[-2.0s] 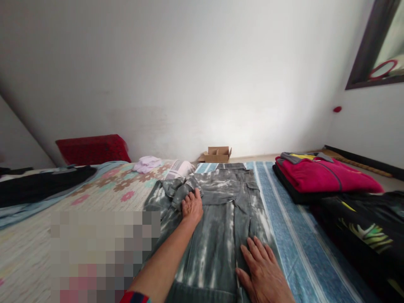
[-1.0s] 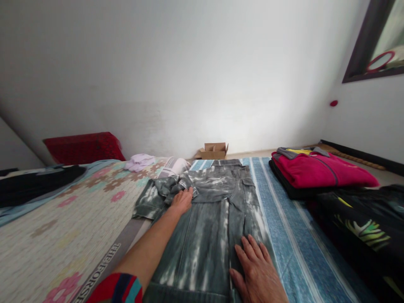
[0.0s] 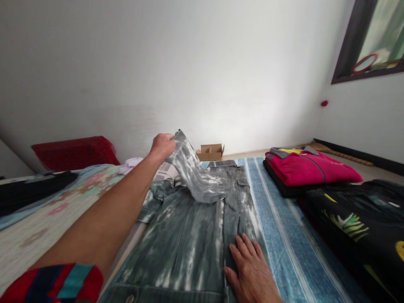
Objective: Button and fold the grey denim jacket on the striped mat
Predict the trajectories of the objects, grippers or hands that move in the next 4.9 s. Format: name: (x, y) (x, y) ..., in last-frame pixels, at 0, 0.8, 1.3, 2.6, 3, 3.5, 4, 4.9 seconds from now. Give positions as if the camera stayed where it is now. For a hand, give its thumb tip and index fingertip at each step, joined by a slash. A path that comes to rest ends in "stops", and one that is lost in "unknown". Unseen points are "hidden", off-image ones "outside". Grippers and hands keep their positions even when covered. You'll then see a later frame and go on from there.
grey tie-dye denim jacket: (197, 222) (195, 217) (197, 216) (207, 226) (205, 226) (199, 222) stops
left hand: (175, 145)/(177, 143) (172, 143)/(173, 140) (193, 140)/(196, 139) (246, 267)/(248, 271) (253, 286)/(246, 287) (227, 206)/(220, 195) (231, 211)/(221, 197) (232, 214)/(219, 197)
right hand: (225, 268)/(229, 247) (213, 208)/(213, 208) (209, 211)/(207, 204) (245, 211)/(246, 204) (247, 213)/(247, 206) (228, 196)/(227, 197) (218, 191)/(222, 185) (220, 196)/(223, 189)

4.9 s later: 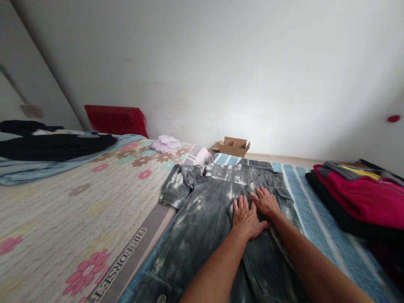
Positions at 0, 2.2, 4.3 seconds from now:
grey tie-dye denim jacket: (221, 221) (227, 215) (256, 225)
left hand: (273, 224)/(254, 198) (196, 165)/(194, 165) (187, 298)/(205, 279)
right hand: (253, 196)/(255, 190) (251, 196)/(257, 189) (304, 178)/(303, 175)

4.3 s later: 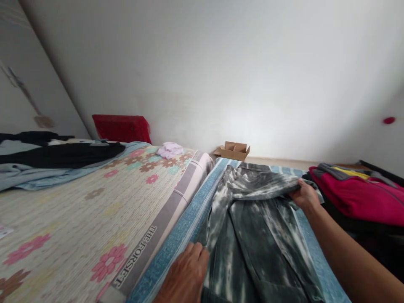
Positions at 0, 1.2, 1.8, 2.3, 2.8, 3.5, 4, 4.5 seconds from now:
grey tie-dye denim jacket: (256, 224) (268, 235) (268, 235) (266, 232) (264, 230) (267, 228) (266, 234) (267, 233)
left hand: (195, 283)/(210, 268) outside/(235, 272) outside/(242, 290) (221, 301)/(239, 284) (218, 301)/(241, 286) (233, 302)/(246, 284) outside/(243, 291) (229, 301)/(235, 265)
right hand: (298, 179)/(298, 176) (320, 164)/(320, 161) (323, 169)/(321, 167) (325, 171)/(322, 171) (328, 176)/(321, 177) (332, 180)/(321, 182) (331, 189)/(322, 192) (326, 196)/(321, 202)

